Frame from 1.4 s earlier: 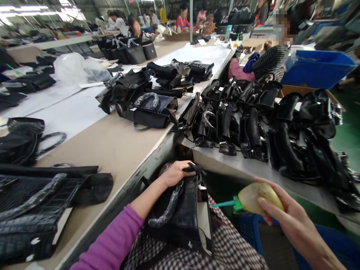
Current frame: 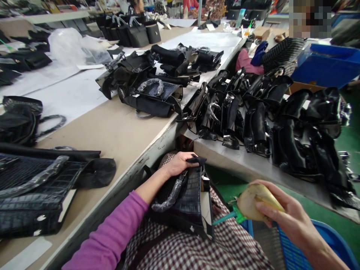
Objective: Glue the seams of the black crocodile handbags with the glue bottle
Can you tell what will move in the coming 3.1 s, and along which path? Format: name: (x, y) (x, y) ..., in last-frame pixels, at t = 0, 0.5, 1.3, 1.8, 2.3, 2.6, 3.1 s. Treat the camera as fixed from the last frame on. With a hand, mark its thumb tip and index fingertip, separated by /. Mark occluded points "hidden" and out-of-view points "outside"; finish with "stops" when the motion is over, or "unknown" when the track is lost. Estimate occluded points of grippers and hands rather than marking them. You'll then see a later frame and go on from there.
yellow glue bottle with green nozzle: (256, 202) (258, 206) (251, 191) (255, 206) (303, 198) (312, 203) (276, 211)
black crocodile handbag: (182, 198) (183, 198) (182, 198) (183, 198) (194, 191) (199, 177) (207, 187)
left hand: (202, 165)/(201, 167) (202, 166)/(201, 167) (203, 166)/(201, 167) (203, 167)/(201, 168) (198, 154)/(204, 158) (210, 158)/(219, 163) (219, 168)/(225, 173)
right hand: (255, 199)/(252, 186) (256, 203)/(254, 187) (250, 189)/(253, 179) (253, 203)/(251, 190) (309, 193)/(294, 185) (317, 201)/(305, 192) (277, 212)/(277, 200)

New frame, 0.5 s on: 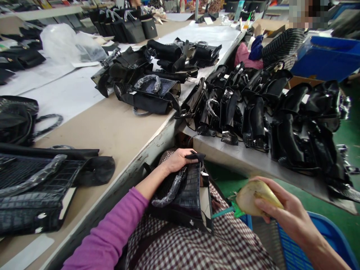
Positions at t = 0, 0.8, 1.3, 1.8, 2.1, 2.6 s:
yellow glue bottle with green nozzle: (255, 199) (249, 185) (253, 200) (300, 190) (308, 195) (274, 203)
black crocodile handbag: (182, 194) (182, 193) (182, 193) (192, 186) (197, 172) (206, 182)
left hand: (200, 161)/(200, 163) (201, 162)/(199, 163) (202, 163)/(200, 164) (196, 150)/(202, 154) (208, 154)/(217, 158) (217, 163)/(223, 168)
right hand: (254, 196)/(252, 181) (248, 183)/(251, 173) (251, 197)/(249, 184) (306, 185)/(291, 178) (313, 192)/(302, 184) (275, 205)/(275, 194)

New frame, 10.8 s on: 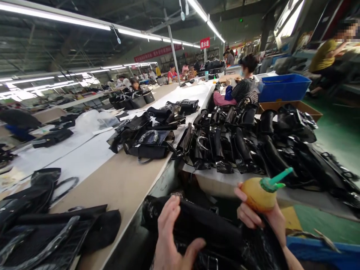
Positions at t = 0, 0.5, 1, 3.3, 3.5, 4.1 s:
yellow glue bottle with green nozzle: (259, 194) (245, 175) (261, 178) (293, 226) (295, 237) (284, 211)
black crocodile handbag: (208, 236) (203, 219) (207, 222) hidden (214, 224) (215, 224)
left hand: (196, 231)/(181, 206) (224, 223)/(234, 228) (210, 197)/(218, 193) unknown
right hand: (267, 190)/(242, 187) (255, 168)/(237, 179) (271, 171)/(254, 173) (289, 223)/(288, 210) (292, 236)/(289, 220) (283, 213)/(286, 200)

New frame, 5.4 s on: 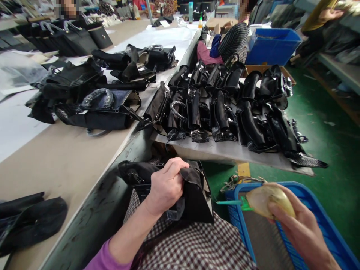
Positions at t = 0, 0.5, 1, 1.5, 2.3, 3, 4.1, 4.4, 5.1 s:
yellow glue bottle with green nozzle: (268, 201) (251, 202) (250, 213) (253, 215) (257, 210) (258, 215) (251, 177) (240, 168) (231, 166)
black crocodile handbag: (172, 191) (172, 200) (174, 199) (171, 199) (169, 199) (169, 198) (165, 174) (159, 170) (159, 170)
left hand: (183, 172)/(190, 175) (185, 187)/(192, 187) (184, 187)/(191, 186) (173, 187)/(184, 184) (168, 183)/(178, 179) (170, 176)/(177, 174) (180, 178)/(186, 182) (173, 171)/(179, 176) (179, 168)/(181, 174)
right hand: (269, 201)/(266, 188) (250, 205)/(252, 190) (250, 213)/(248, 197) (253, 216)/(251, 199) (256, 212)/(259, 195) (257, 215)/(255, 198) (251, 176)/(254, 168) (239, 169)/(244, 161) (229, 167)/(232, 157)

